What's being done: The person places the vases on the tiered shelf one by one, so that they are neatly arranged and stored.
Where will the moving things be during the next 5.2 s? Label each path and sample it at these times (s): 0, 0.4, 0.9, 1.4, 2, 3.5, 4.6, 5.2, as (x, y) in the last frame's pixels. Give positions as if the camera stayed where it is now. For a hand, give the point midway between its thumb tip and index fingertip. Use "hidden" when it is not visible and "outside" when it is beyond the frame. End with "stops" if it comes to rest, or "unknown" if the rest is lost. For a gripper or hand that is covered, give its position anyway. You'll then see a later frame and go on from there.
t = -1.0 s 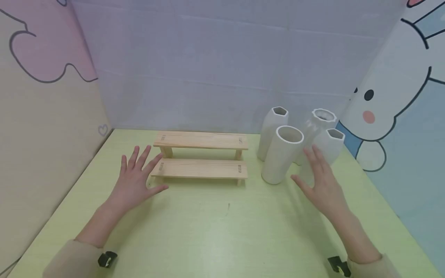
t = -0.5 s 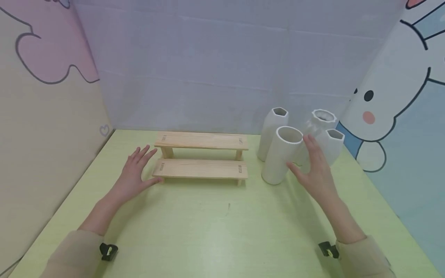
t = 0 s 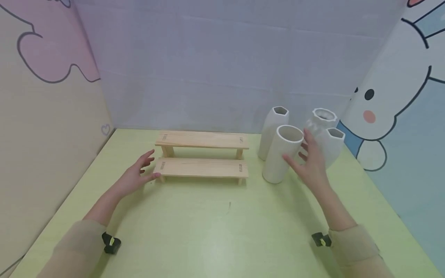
white cylindrical vase: (282, 154) (282, 154) (282, 154) (282, 154) (281, 154) (256, 131) (205, 128) (187, 137)
right hand: (294, 142) (294, 138) (289, 138) (289, 139) (288, 137) (260, 110) (206, 108) (184, 117)

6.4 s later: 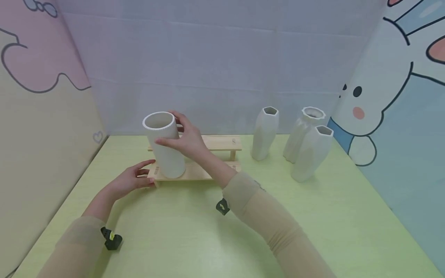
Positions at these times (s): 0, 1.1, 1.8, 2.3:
right hand: (161, 126) (171, 127) (198, 129) (227, 129)

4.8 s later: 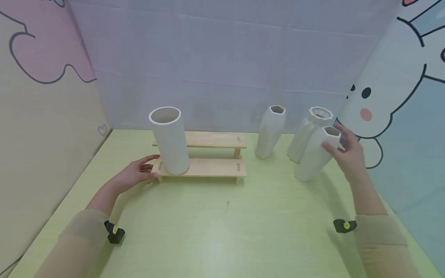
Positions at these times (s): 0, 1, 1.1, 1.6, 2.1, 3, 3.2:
white faceted vase with pentagonal mouth: (317, 154) (317, 154) (317, 153) (317, 154) (316, 149) (306, 133) (303, 129)
right hand: (329, 132) (325, 133) (326, 133) (326, 132) (325, 126) (314, 109) (310, 104)

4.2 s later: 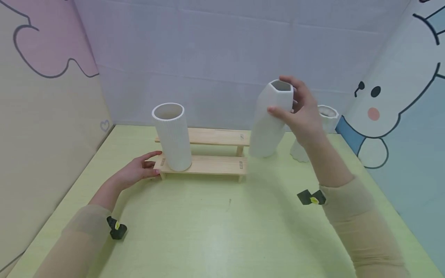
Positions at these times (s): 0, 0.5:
white faceted vase with pentagonal mouth: (270, 118) (253, 124)
right hand: (274, 94) (255, 101)

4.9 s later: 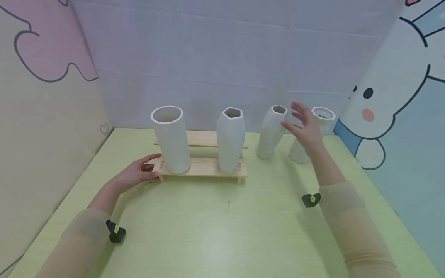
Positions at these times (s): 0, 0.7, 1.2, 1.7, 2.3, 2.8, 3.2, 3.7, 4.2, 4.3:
white faceted vase with pentagonal mouth: (272, 132) (272, 132) (271, 132) (272, 132) (271, 132) (272, 133) (271, 129) (271, 119) (268, 108) (267, 105)
right hand: (286, 112) (279, 112) (277, 112) (275, 112) (275, 112) (275, 112) (275, 106) (275, 96) (272, 83) (271, 80)

